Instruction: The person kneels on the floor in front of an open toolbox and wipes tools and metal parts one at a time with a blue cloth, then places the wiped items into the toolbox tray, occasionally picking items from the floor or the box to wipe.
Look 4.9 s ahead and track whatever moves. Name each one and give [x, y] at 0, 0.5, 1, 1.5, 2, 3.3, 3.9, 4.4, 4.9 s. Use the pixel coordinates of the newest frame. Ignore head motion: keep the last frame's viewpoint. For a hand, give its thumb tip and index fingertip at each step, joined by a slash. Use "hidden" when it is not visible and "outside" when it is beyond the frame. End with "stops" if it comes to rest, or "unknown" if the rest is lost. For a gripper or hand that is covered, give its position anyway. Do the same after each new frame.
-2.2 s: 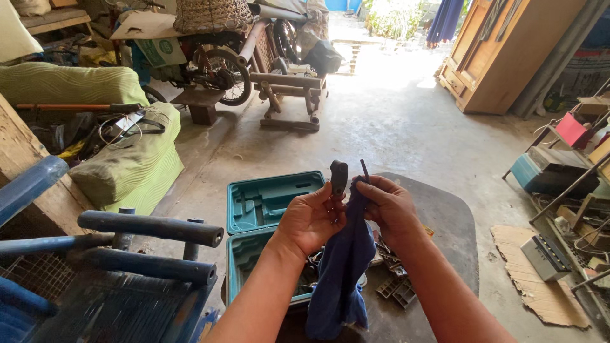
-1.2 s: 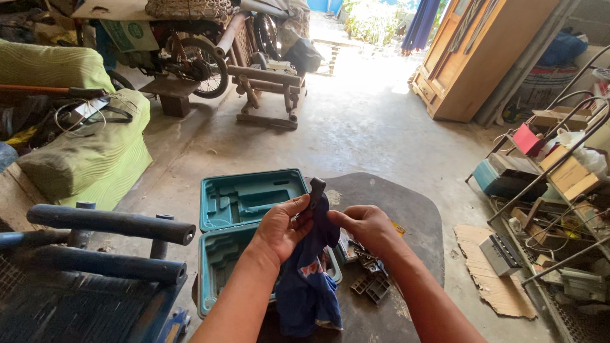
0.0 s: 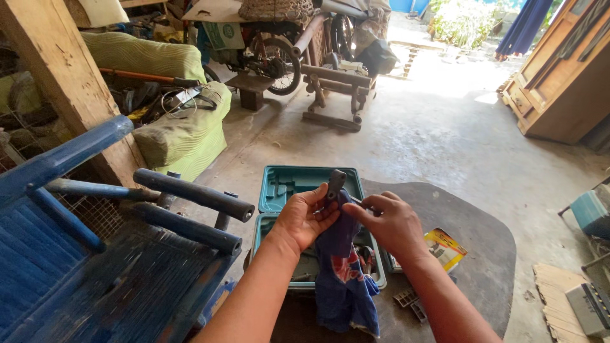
blue cloth: [343, 267] [346, 262] [344, 267] [343, 267] [342, 265] [343, 274] [345, 259] [340, 258] [328, 263]
small black block with holes: [335, 184] [333, 189] [338, 198] [340, 199] [339, 198] hidden [298, 182] [302, 172] [325, 208]
left hand: [323, 184]/[327, 192] [320, 192]/[322, 197] [333, 210]/[333, 197] [336, 213]/[343, 193] [341, 202]/[345, 206] [351, 205]/[343, 217] [301, 164]/[308, 173] [293, 162]/[306, 162] [323, 197]/[332, 202]
right hand: [348, 209]/[363, 208] [362, 198]/[356, 206] [353, 206]/[355, 212] [355, 197]/[353, 212] [347, 203]/[350, 209] [359, 217]/[360, 212] [364, 192]/[367, 195] [346, 196]/[348, 197] [333, 219]/[339, 215]

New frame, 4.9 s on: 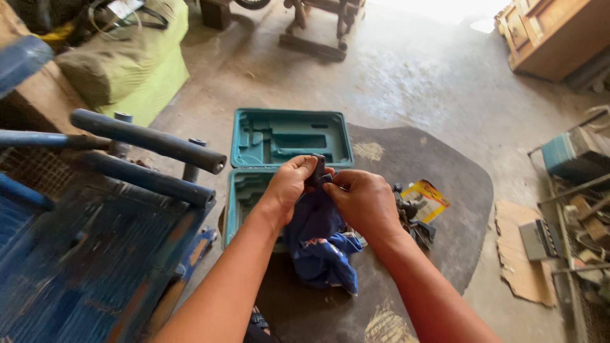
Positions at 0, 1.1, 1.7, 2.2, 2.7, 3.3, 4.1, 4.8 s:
blue cloth: [319, 238] [355, 230] [373, 229] [337, 239] [334, 230] [338, 223] [345, 223] [329, 222]
metal spring with hooked ends: [279, 231] [279, 231] [279, 231] [279, 231] hidden hidden [335, 147] [335, 140]
left hand: [313, 155]/[325, 162] [368, 174]/[365, 181] [252, 192]/[256, 199] [266, 220]/[267, 216] [280, 235]/[283, 235] [279, 229]/[278, 226] [340, 174]/[346, 169] [301, 197]/[291, 177]
right hand: [327, 187]/[333, 181] [420, 212]/[424, 224] [469, 176]/[462, 189] [357, 209]/[360, 217] [334, 204]/[341, 207] [330, 204]/[335, 208] [346, 150]/[344, 151] [358, 131]/[347, 140]

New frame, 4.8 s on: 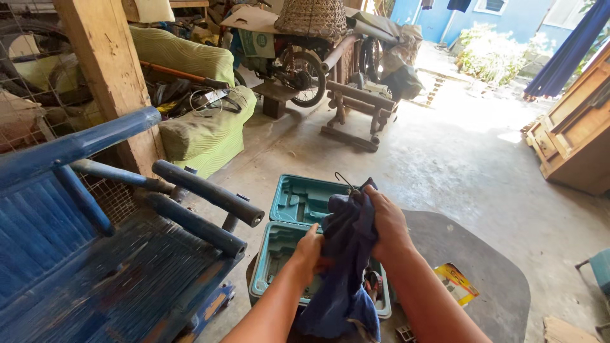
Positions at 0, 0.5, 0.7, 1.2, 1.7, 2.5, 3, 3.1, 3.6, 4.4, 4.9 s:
blue cloth: [346, 262] [341, 252] [342, 241] [355, 243] [344, 244] [345, 239] [349, 248] [353, 248] [365, 243] [351, 242] [353, 246]
left hand: [324, 241]/[317, 226] [330, 197]/[336, 198] [342, 182]/[346, 179] [357, 196]/[364, 195] [328, 181]/[338, 184] [327, 185]/[339, 185] [339, 189]/[343, 199] [346, 187]/[357, 192] [371, 198]/[376, 195] [357, 198]/[360, 194] [353, 203]/[357, 198]
right hand: [371, 185]/[363, 191] [371, 186]/[364, 190] [371, 192]/[363, 197] [366, 200]/[364, 199] [359, 197]/[355, 201] [367, 198]/[366, 198] [359, 208]/[361, 205] [368, 202]/[370, 202] [388, 197]/[380, 200] [369, 199]/[370, 202] [369, 206]/[358, 212]

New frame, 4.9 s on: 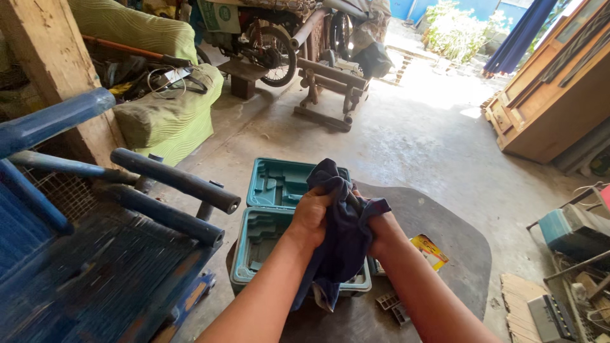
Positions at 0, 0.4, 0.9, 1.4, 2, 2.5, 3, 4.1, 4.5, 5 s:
blue cloth: [341, 232] [339, 234] [334, 227] [329, 234] [332, 233] [330, 235] [330, 238] [325, 234] [324, 236] [330, 234]
metal spring with hooked ends: hidden hidden [338, 188] hidden hidden [340, 187] [347, 201] [332, 191] [336, 193] [350, 193]
left hand: [340, 188]/[345, 183] [345, 192]/[349, 191] [321, 178]/[330, 181] [333, 182]/[339, 184] [328, 180]/[332, 183] [320, 178]/[331, 182] [334, 188]/[343, 195] [314, 179]/[326, 183] [321, 184]/[331, 188] [336, 186]/[341, 188]
right hand: [356, 190]/[345, 197] [358, 182]/[361, 186] [367, 196]/[352, 198] [356, 199]/[352, 194] [362, 199]/[360, 202] [364, 212]/[368, 217] [353, 211]/[349, 208] [372, 214]/[369, 225] [365, 209]/[361, 216] [361, 201]/[364, 209]

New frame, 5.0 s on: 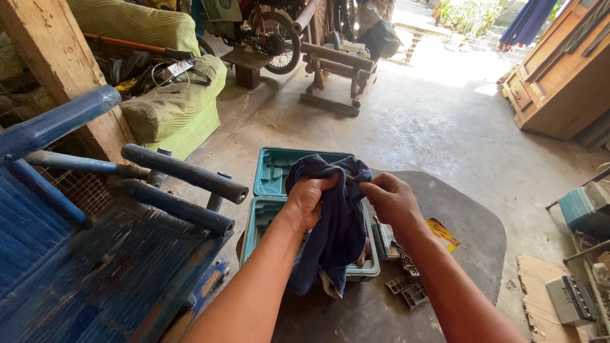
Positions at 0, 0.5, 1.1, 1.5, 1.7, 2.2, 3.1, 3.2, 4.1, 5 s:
blue cloth: [332, 221] [326, 226] [317, 224] [318, 220] [320, 219] [314, 221] [323, 225] [323, 225] [332, 224] [317, 230]
metal spring with hooked ends: [351, 179] [347, 173] [346, 198] [328, 180] [327, 179] [337, 194] [310, 182] [309, 181] hidden [330, 188]
left hand: [336, 172]/[342, 174] [324, 176]/[335, 175] [311, 171]/[316, 173] [317, 167]/[322, 167] [319, 167]/[324, 166] [308, 166]/[315, 167] [298, 183]/[313, 177] [298, 183]/[314, 176] [298, 183]/[314, 182] [312, 181]/[318, 179]
right hand: [363, 186]/[366, 195] [365, 191]/[363, 203] [359, 206]/[355, 198] [359, 201]/[353, 197] [354, 209]/[348, 204] [355, 207]/[351, 206] [377, 199]/[370, 212] [376, 200]/[369, 214] [394, 192]/[386, 204] [345, 196]/[344, 190]

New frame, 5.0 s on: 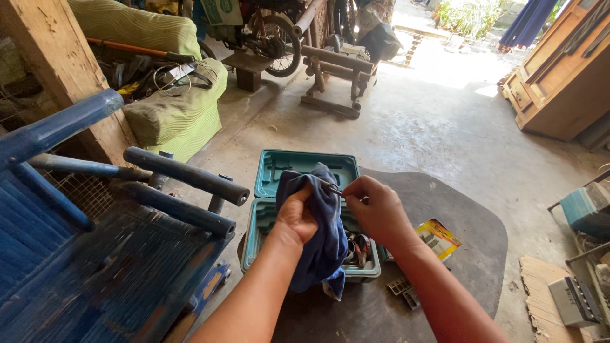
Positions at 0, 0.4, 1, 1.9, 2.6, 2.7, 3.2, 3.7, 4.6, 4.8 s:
blue cloth: [317, 229] [315, 225] [317, 223] [319, 220] [326, 223] [319, 223] [322, 224] [322, 227] [318, 253] [316, 257]
metal spring with hooked ends: [330, 187] [325, 183] [330, 175] [335, 172] [327, 170] [326, 171] [332, 171] [340, 181] [387, 214] [366, 214]
left hand: [312, 180]/[318, 179] [311, 179]/[315, 177] [321, 176]/[324, 173] [326, 178]/[327, 171] [315, 171]/[321, 168] [309, 171]/[313, 165] [311, 174]/[316, 170] [315, 180]/[319, 176] [302, 228]/[302, 227] [320, 251]/[322, 243]
right hand: [344, 194]/[344, 189] [355, 201]/[353, 193] [362, 194]/[354, 196] [371, 185]/[361, 189] [377, 181]/[369, 187] [380, 179]/[372, 185] [365, 177]/[356, 177] [356, 192]/[353, 186] [399, 218]/[399, 215] [381, 217]/[379, 217]

